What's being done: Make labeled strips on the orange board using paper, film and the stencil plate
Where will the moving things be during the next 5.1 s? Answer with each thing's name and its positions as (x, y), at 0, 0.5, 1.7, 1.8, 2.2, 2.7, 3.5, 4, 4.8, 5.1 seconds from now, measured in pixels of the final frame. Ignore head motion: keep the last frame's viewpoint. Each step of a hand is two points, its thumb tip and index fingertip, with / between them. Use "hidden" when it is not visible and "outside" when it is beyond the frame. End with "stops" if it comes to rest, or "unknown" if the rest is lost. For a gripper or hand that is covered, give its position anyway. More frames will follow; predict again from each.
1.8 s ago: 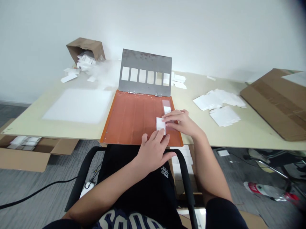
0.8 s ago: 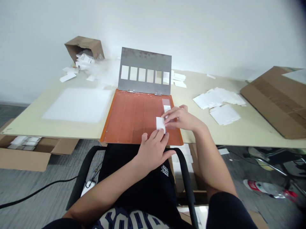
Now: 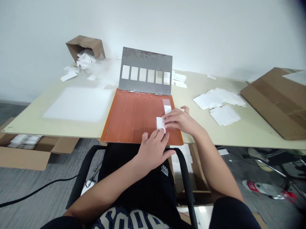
white paper strip in clear film: (161, 124) (161, 124) (160, 124) (160, 124) (160, 124) (160, 124) (161, 124) (161, 124) (169, 124) (171, 129)
left hand: (175, 151)/(168, 135) (175, 151)/(168, 134) (177, 153)/(166, 132) (177, 153)/(166, 132) (176, 153)/(166, 132) (177, 154)/(166, 133) (176, 155)/(166, 133) (176, 154)/(166, 132) (167, 130)/(167, 134) (169, 135)/(169, 142)
right hand: (164, 123)/(165, 125) (167, 123)/(165, 126) (167, 125)/(161, 126) (168, 125)/(161, 126) (167, 125)/(161, 126) (168, 124)/(158, 126) (178, 123)/(166, 130) (165, 119)/(162, 119) (174, 114)/(174, 114) (180, 116)/(178, 115)

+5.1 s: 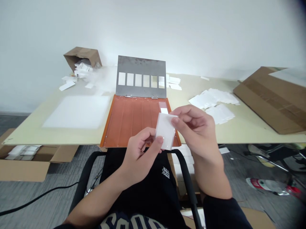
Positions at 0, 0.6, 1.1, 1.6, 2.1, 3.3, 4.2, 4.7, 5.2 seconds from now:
white paper strip in clear film: (165, 131) (170, 136) (172, 138) (167, 128) (160, 129) stops
left hand: (164, 137)/(165, 144) (167, 144)/(168, 150) (169, 146)/(170, 154) (159, 139)/(160, 128) (170, 154)/(165, 139) (170, 155)/(165, 141) stops
right hand: (172, 119)/(171, 118) (180, 121)/(178, 121) (182, 121)/(178, 122) (172, 117)/(170, 119) (162, 122)/(162, 125) (161, 128)/(154, 132) (160, 124)/(153, 125) (158, 127)/(157, 128) (160, 123)/(155, 122)

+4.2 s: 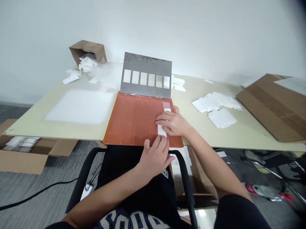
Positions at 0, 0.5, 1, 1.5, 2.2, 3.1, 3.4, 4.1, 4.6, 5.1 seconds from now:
left hand: (173, 156)/(167, 141) (174, 155)/(167, 140) (174, 156)/(167, 140) (175, 156)/(167, 140) (175, 157)/(168, 139) (176, 158)/(168, 138) (176, 157)/(168, 138) (175, 159)/(167, 142) (175, 161)/(167, 142) (175, 162)/(166, 140)
right hand: (164, 124)/(157, 125) (161, 127)/(160, 128) (164, 123)/(159, 122) (164, 120)/(161, 117) (167, 127)/(162, 128) (169, 129)/(160, 131) (168, 129)/(161, 131) (168, 130)/(160, 132) (175, 131)/(165, 134) (167, 126)/(162, 122)

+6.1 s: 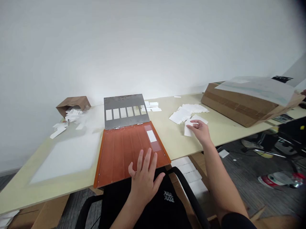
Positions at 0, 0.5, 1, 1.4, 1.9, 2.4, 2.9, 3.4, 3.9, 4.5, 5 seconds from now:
white paper strip in clear film: (152, 136) (152, 136) (152, 136) (153, 136) (153, 136) (153, 136) (153, 136) (153, 136) (153, 136) (156, 144) (156, 144)
left hand: (160, 171)/(156, 154) (162, 163)/(157, 152) (167, 164)/(160, 152) (167, 159)/(159, 147) (164, 150)/(156, 141) (165, 149)/(155, 142) (166, 149)/(155, 142) (170, 150)/(160, 141) (171, 149)/(161, 143) (180, 167)/(164, 153) (179, 168)/(164, 152)
right hand: (187, 124)/(190, 122) (171, 127)/(169, 126) (161, 135)/(154, 139) (160, 136)/(154, 139) (157, 138)/(152, 132) (154, 134)/(151, 131) (154, 134)/(152, 135) (154, 134)/(153, 135) (154, 135)/(151, 137) (159, 143)/(156, 146) (159, 144)/(154, 142)

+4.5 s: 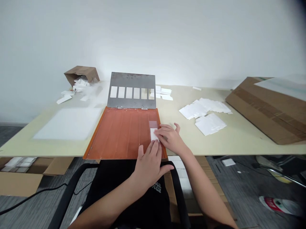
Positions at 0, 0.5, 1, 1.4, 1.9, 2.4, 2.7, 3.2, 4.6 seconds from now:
right hand: (158, 134)/(154, 135) (157, 134)/(153, 131) (159, 124)/(155, 123) (156, 125)/(153, 124) (157, 133)/(155, 135) (158, 135)/(154, 136) (158, 135)/(153, 136) (159, 135)/(154, 136) (167, 134)/(157, 134)

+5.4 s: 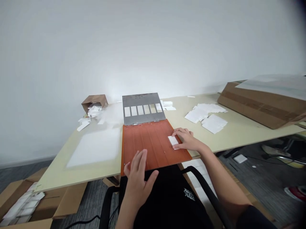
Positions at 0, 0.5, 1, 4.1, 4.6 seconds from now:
left hand: (151, 169)/(146, 150) (129, 160)/(123, 143) (117, 153)/(110, 138) unknown

